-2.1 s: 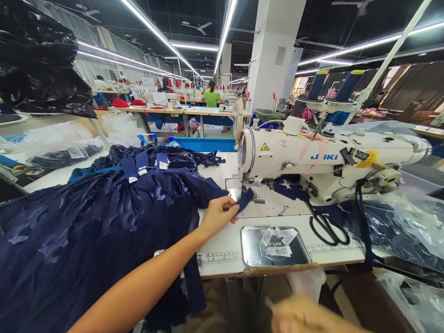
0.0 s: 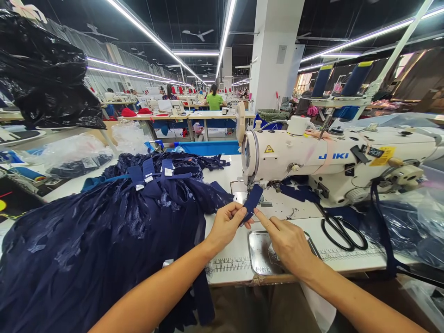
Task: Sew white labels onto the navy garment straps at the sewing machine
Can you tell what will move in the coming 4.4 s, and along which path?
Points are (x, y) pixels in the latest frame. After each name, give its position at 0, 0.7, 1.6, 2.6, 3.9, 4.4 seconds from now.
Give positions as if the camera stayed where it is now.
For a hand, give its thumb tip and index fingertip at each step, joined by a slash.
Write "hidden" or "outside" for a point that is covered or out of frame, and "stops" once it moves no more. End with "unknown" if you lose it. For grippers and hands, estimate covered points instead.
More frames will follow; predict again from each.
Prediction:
navy garment strap with white label: (252, 202) (262, 207) (252, 202) (258, 202) (258, 213) (259, 215)
small thin metal pick: (255, 211) (251, 215) (260, 204) hidden hidden hidden
left hand: (251, 208)/(250, 217) (257, 215)/(254, 223) (248, 211)/(248, 218) (243, 216)/(247, 219) (248, 221)/(253, 221) (250, 221)/(253, 221)
right hand: (279, 229)/(256, 212) (264, 227)/(249, 215) (253, 218)/(252, 221) (291, 202)/(292, 202) (267, 219)/(259, 221) (261, 211)/(257, 211)

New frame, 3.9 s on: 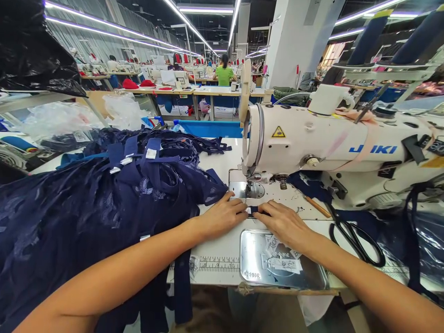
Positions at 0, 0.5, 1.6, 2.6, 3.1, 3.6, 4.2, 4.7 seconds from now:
navy garment strap with white label: (254, 210) (255, 212) (252, 210) (256, 208) (256, 208) (247, 200) (247, 193) (247, 191)
left hand: (241, 218)/(247, 217) (244, 218)/(247, 218) (237, 208)/(241, 204) (251, 211)/(250, 210) (246, 214)/(250, 214) (233, 198)/(243, 197) (234, 195)/(243, 195) (237, 195)/(245, 193)
right hand: (264, 218)/(254, 218) (258, 208)/(254, 206) (264, 217)/(256, 219) (265, 216)/(255, 217) (266, 216)/(256, 217) (264, 209)/(254, 210) (260, 201)/(251, 200) (258, 200)/(249, 199)

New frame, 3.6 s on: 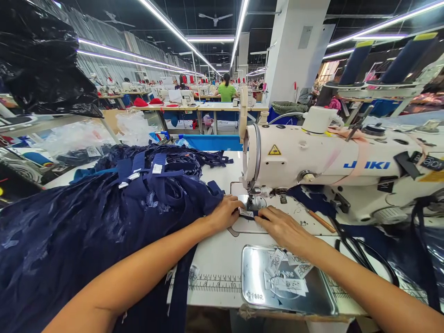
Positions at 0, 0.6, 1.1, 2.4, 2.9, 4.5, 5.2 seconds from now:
navy garment strap with white label: (250, 214) (250, 207) (249, 205) (249, 202) (243, 194) (234, 221) (232, 223)
large black scissors: (356, 252) (356, 252) (356, 252) (356, 252) (356, 252) (312, 258) (268, 248)
left hand: (236, 211)/(246, 211) (237, 208)/(246, 208) (240, 209)/(248, 207) (239, 203)/(246, 200) (231, 198)/(237, 196) (223, 220)/(227, 225) (222, 223)/(228, 230)
right hand: (267, 224)/(256, 224) (263, 215)/(254, 214) (260, 214)/(252, 212) (259, 215)/(253, 205) (264, 210)/(261, 205) (305, 261)/(307, 250) (260, 248)/(272, 247)

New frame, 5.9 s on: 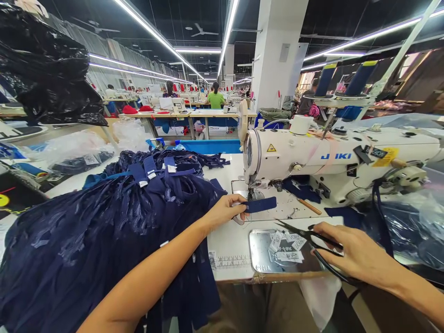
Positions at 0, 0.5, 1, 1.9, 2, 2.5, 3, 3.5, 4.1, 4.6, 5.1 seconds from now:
navy garment strap with white label: (261, 205) (262, 204) (267, 223) (266, 217) (264, 217) (262, 217) (266, 219) (264, 208) (264, 205) stops
large black scissors: (316, 242) (289, 235) (331, 222) stops
left hand: (250, 208)/(249, 210) (247, 207)/(246, 209) (247, 213)/(251, 218) (253, 218)/(255, 218) (254, 219)/(253, 222) (254, 219)/(250, 224) (254, 221)/(252, 225) (256, 211)/(252, 215) stops
right hand: (316, 247)/(313, 239) (290, 236)/(296, 234) (335, 225)/(340, 226) (274, 215)/(272, 216) (271, 214)/(269, 215) (268, 213)/(268, 215) (271, 217)/(270, 219) (307, 197)/(304, 201) (290, 189)/(289, 194) (291, 187)/(291, 187) (295, 190)/(297, 193)

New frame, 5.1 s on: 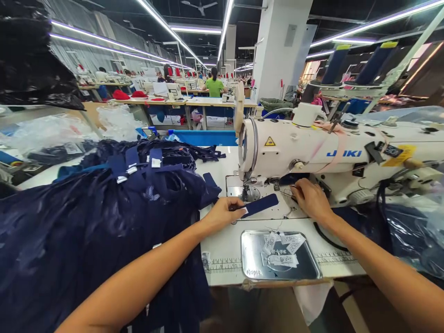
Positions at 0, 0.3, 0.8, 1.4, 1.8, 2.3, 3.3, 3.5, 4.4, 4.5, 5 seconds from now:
navy garment strap with white label: (260, 204) (256, 220) (221, 216) (231, 231) (231, 231) (231, 232) (231, 233) (232, 233) (232, 232) (231, 231) (227, 226)
small thin metal pick: (289, 192) (287, 219) hidden hidden hidden (238, 209) (239, 218) (240, 219) hidden hidden hidden
left hand: (248, 211)/(244, 214) (231, 217)/(235, 217) (239, 220)/(240, 211) (244, 221)/(244, 220) (242, 221)/(241, 225) (241, 221)/(244, 227) (240, 224)/(238, 233) (240, 224)/(238, 233) (240, 218)/(240, 224) (240, 217)/(240, 222) (232, 216)/(235, 220)
right hand: (293, 189)/(294, 192) (291, 219)/(298, 227) (252, 245)/(242, 244) (262, 238)/(254, 241) (248, 219)/(242, 205) (247, 220)/(238, 210) (247, 225)/(235, 218) (247, 226)/(234, 217) (264, 216)/(266, 216) (255, 221)/(258, 225) (234, 214)/(240, 212)

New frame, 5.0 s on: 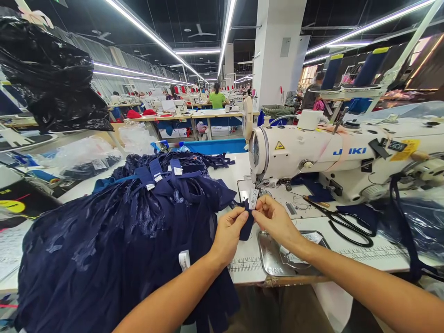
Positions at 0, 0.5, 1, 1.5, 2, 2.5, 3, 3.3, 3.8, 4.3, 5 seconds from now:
navy garment strap with white label: (247, 223) (245, 223) (248, 229) (256, 218) (266, 205) (267, 206) (259, 202) (256, 203) (261, 205) (249, 200) (255, 201)
left hand: (251, 213)/(254, 217) (249, 211)/(252, 213) (252, 214)/(254, 217) (245, 208)/(251, 223) (253, 217)/(256, 222) (252, 221)/(255, 224) (247, 214)/(250, 221) (250, 217)/(253, 221) (249, 214)/(250, 222) (243, 208)/(241, 216) (246, 213)/(251, 218)
right hand: (252, 212)/(258, 210) (257, 214)/(255, 217) (256, 232)/(255, 240) (261, 216)/(255, 219) (260, 212)/(259, 207) (259, 220)/(255, 208) (266, 224)/(265, 230) (262, 215)/(256, 218) (269, 223)/(270, 228) (257, 248)/(266, 258) (257, 217)/(255, 224)

